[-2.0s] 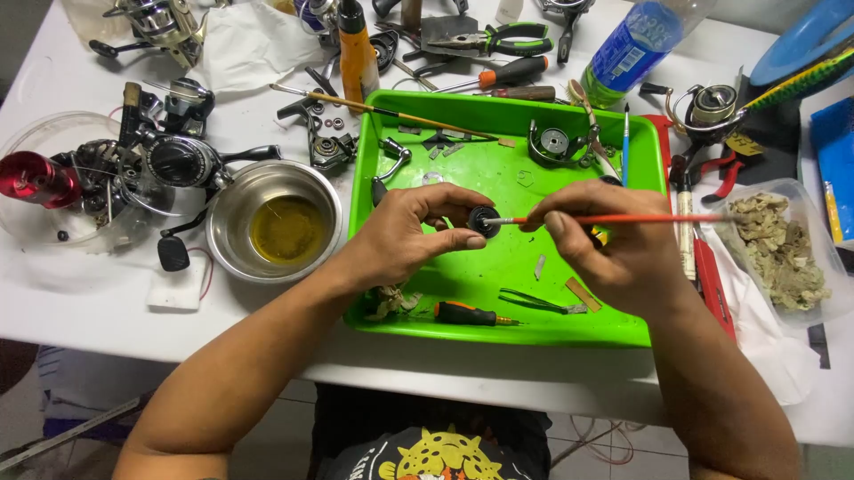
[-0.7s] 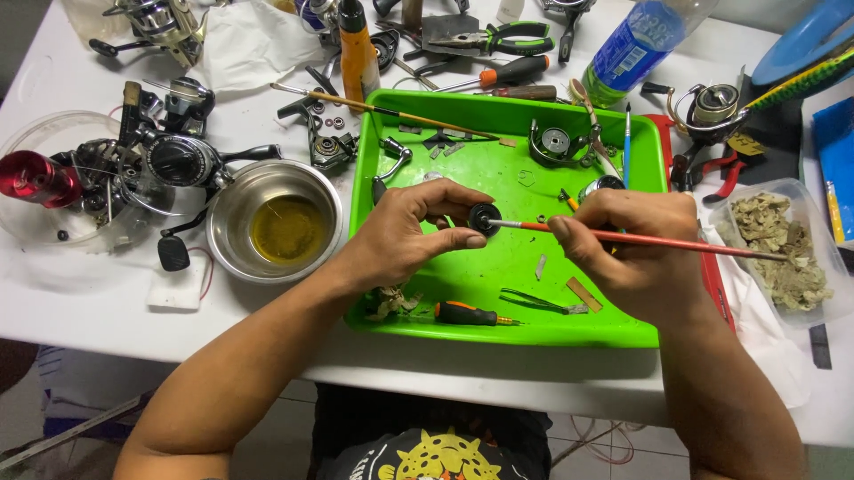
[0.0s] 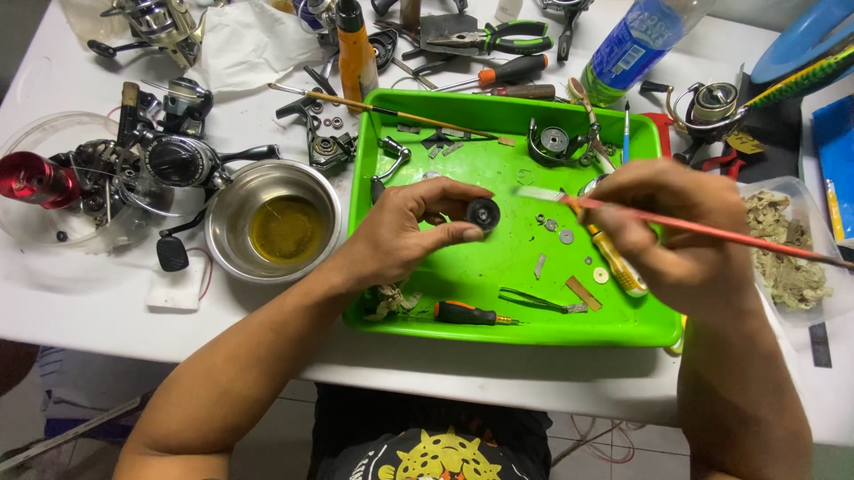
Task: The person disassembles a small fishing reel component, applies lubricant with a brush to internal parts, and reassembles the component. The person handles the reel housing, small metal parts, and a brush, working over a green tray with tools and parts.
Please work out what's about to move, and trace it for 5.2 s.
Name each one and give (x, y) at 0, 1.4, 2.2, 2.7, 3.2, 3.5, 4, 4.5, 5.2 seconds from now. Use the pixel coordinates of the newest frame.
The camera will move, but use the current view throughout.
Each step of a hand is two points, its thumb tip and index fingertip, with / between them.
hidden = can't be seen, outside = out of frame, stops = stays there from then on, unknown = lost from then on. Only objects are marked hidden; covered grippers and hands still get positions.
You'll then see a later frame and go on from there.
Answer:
red-handled paintbrush: (681, 227) (566, 182) (523, 244) (544, 260) (544, 260) (544, 260) (544, 260) (544, 260) hidden
round black reel housing: (483, 213) (443, 171) (454, 180) (466, 193) (473, 205) (474, 213) (477, 218) (485, 228) (485, 227)
left hand: (480, 237)/(489, 198) (455, 195)/(437, 154) (465, 207)/(450, 167) (470, 218)/(466, 175) (473, 228)/(473, 182) (474, 239)/(474, 191) (478, 245)/(480, 197) (484, 253)/(487, 207) (492, 248)/(488, 204)
right hand: (597, 208)/(592, 197) (560, 195)/(558, 175) (526, 239)/(524, 226) (504, 178)/(508, 161) (501, 179)/(506, 170) (506, 189)/(508, 181) (520, 203)/(505, 192) (515, 225)/(506, 217) (510, 229)/(504, 221)

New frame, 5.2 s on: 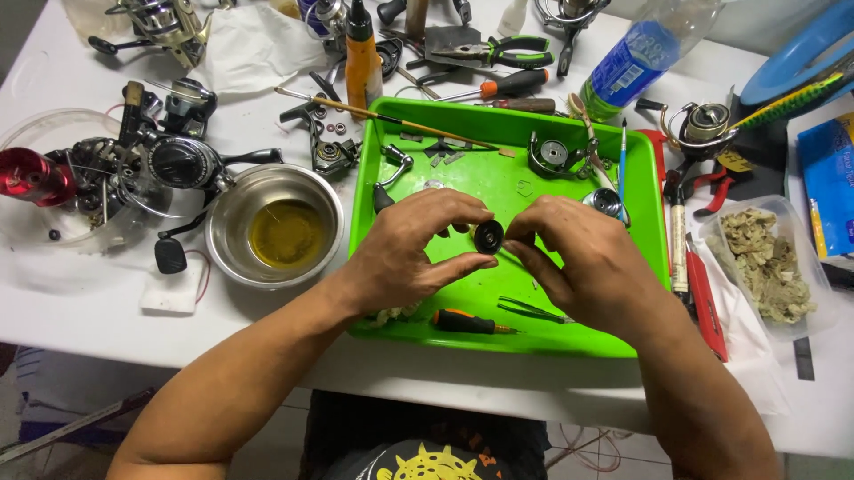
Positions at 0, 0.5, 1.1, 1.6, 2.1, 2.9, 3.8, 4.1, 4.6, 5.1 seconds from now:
round black reel housing: (488, 237) (491, 240) (491, 240) (492, 244) (494, 248) (497, 248) (495, 241) (495, 240) (462, 209) (460, 203)
left hand: (495, 258)/(492, 215) (495, 260)/(499, 223) (494, 259)/(495, 222) (496, 263)/(497, 226) (497, 265)/(503, 234) (497, 270)/(503, 226) (493, 262)/(503, 217) (490, 260)/(501, 213) (466, 235)/(454, 197) (467, 229)/(450, 193)
right hand: (512, 239)/(507, 232) (501, 248)/(504, 248) (509, 245)/(503, 246) (521, 246)/(508, 249) (521, 248)/(507, 251) (507, 259)/(510, 244) (500, 255)/(504, 253) (510, 244)/(504, 253) (675, 146)/(678, 154) (651, 256)/(682, 244)

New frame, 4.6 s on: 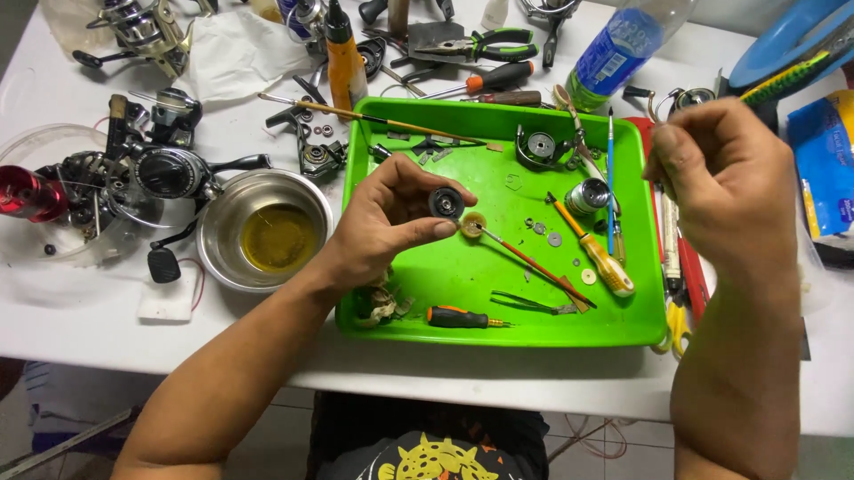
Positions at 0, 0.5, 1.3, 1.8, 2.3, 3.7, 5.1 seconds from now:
round black reel housing: (446, 204) (445, 198) (454, 217) (465, 233) (461, 239) (473, 243) (472, 244)
small black cylindrical cap: (600, 227) (600, 227) (606, 227) (559, 242) (491, 240) (478, 245) (479, 246)
left hand: (451, 230)/(437, 193) (452, 224)/(435, 189) (455, 247)/(446, 204) (463, 261)/(459, 222) (465, 272)/(452, 223) (475, 272)/(476, 227) (478, 276)/(475, 227)
right hand: (655, 132)/(659, 139) (642, 242)/(672, 229) (603, 238)/(614, 222) (559, 252)/(553, 229) (512, 256)/(495, 227) (488, 258)/(480, 238) (482, 255)/(490, 239)

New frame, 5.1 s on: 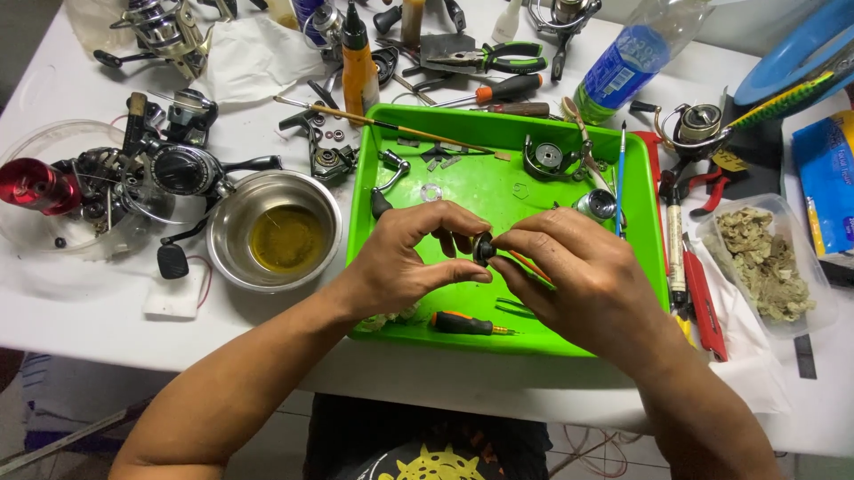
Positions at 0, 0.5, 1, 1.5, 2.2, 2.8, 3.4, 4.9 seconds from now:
round black reel housing: (480, 249) (478, 249) (479, 245) (482, 241) (474, 239) (470, 247) (469, 247) (468, 235)
small black cylindrical cap: (490, 249) (489, 249) (490, 247) (503, 239) (524, 225) (514, 232) (503, 231) (513, 217)
left hand: (486, 281)/(484, 232) (479, 277)/(480, 236) (481, 273)/(484, 232) (480, 271)/(486, 224) (473, 258)/(488, 218) (459, 262)/(484, 223) (458, 258)/(485, 225) (459, 247)/(482, 215)
right hand: (491, 261)/(500, 244) (492, 260)/(496, 244) (491, 257)/(495, 241) (507, 249)/(512, 233) (540, 224)/(527, 219) (529, 231)/(514, 225) (522, 236)/(502, 226) (513, 232)/(502, 214)

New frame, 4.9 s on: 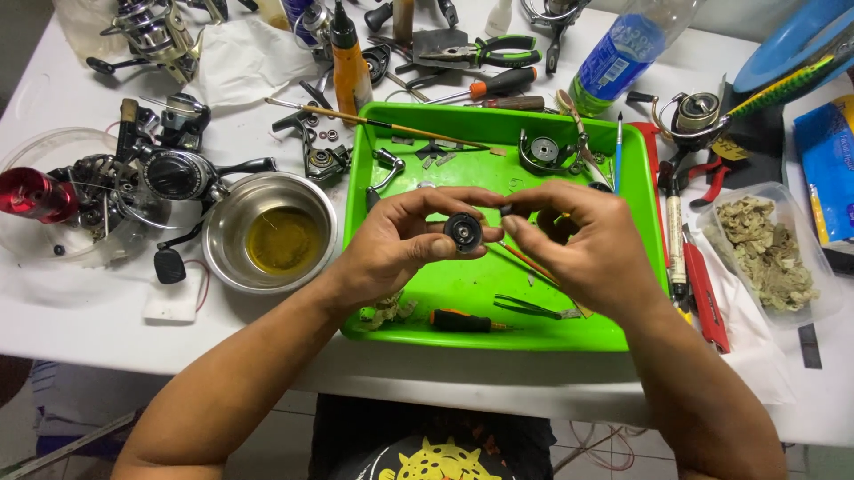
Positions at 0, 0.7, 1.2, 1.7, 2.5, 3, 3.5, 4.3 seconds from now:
round black reel housing: (463, 232) (454, 210) (473, 241) (472, 246) (463, 246) (446, 241) (452, 252) (443, 247)
small black cylindrical cap: (508, 212) (529, 192) (488, 231) (485, 235) (513, 226) (489, 231) (476, 233) (463, 218)
left hand: (454, 244)/(477, 211) (443, 204)/(466, 184) (469, 239)/(489, 231) (469, 240)/(490, 237) (449, 237)/(491, 230) (448, 202)/(470, 244) (458, 213)/(484, 259) (450, 205)/(474, 233)
right hand: (509, 228)/(498, 209) (532, 200)/(520, 180) (492, 243)/(482, 212) (490, 256)/(481, 206) (515, 238)/(517, 210) (495, 239)/(490, 214) (479, 244)/(477, 218) (534, 262)/(538, 252)

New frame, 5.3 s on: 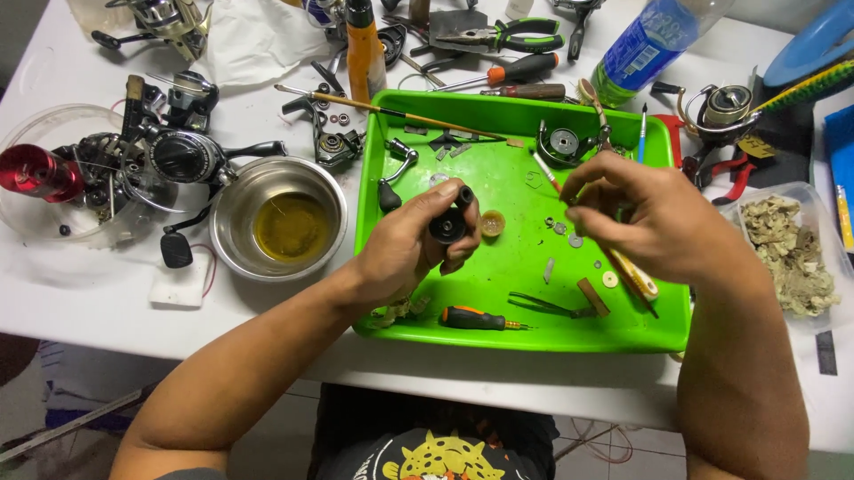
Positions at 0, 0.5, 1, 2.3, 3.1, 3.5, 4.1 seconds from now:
red-handled paintbrush: (595, 235) (583, 169) (561, 187) (645, 185) (664, 246) (665, 249) (593, 164)
round black reel housing: (447, 224) (436, 213) (439, 215) (452, 250) (448, 247) (451, 248) (446, 240)
small black cylindrical cap: (464, 196) (452, 183) (455, 186) (479, 229) (475, 223) (476, 226) (469, 216)
left hand: (448, 184)/(472, 222) (438, 172)/(461, 211) (440, 177)/(463, 211) (472, 212)/(480, 252) (466, 209)/(471, 251) (469, 210)/(475, 252) (460, 202)/(464, 246)
right hand: (575, 225)/(565, 206) (545, 201)/(531, 193) (524, 209)/(509, 202) (586, 199)/(569, 192) (588, 234)/(563, 231) (583, 239)/(561, 234) (550, 182)/(540, 181)

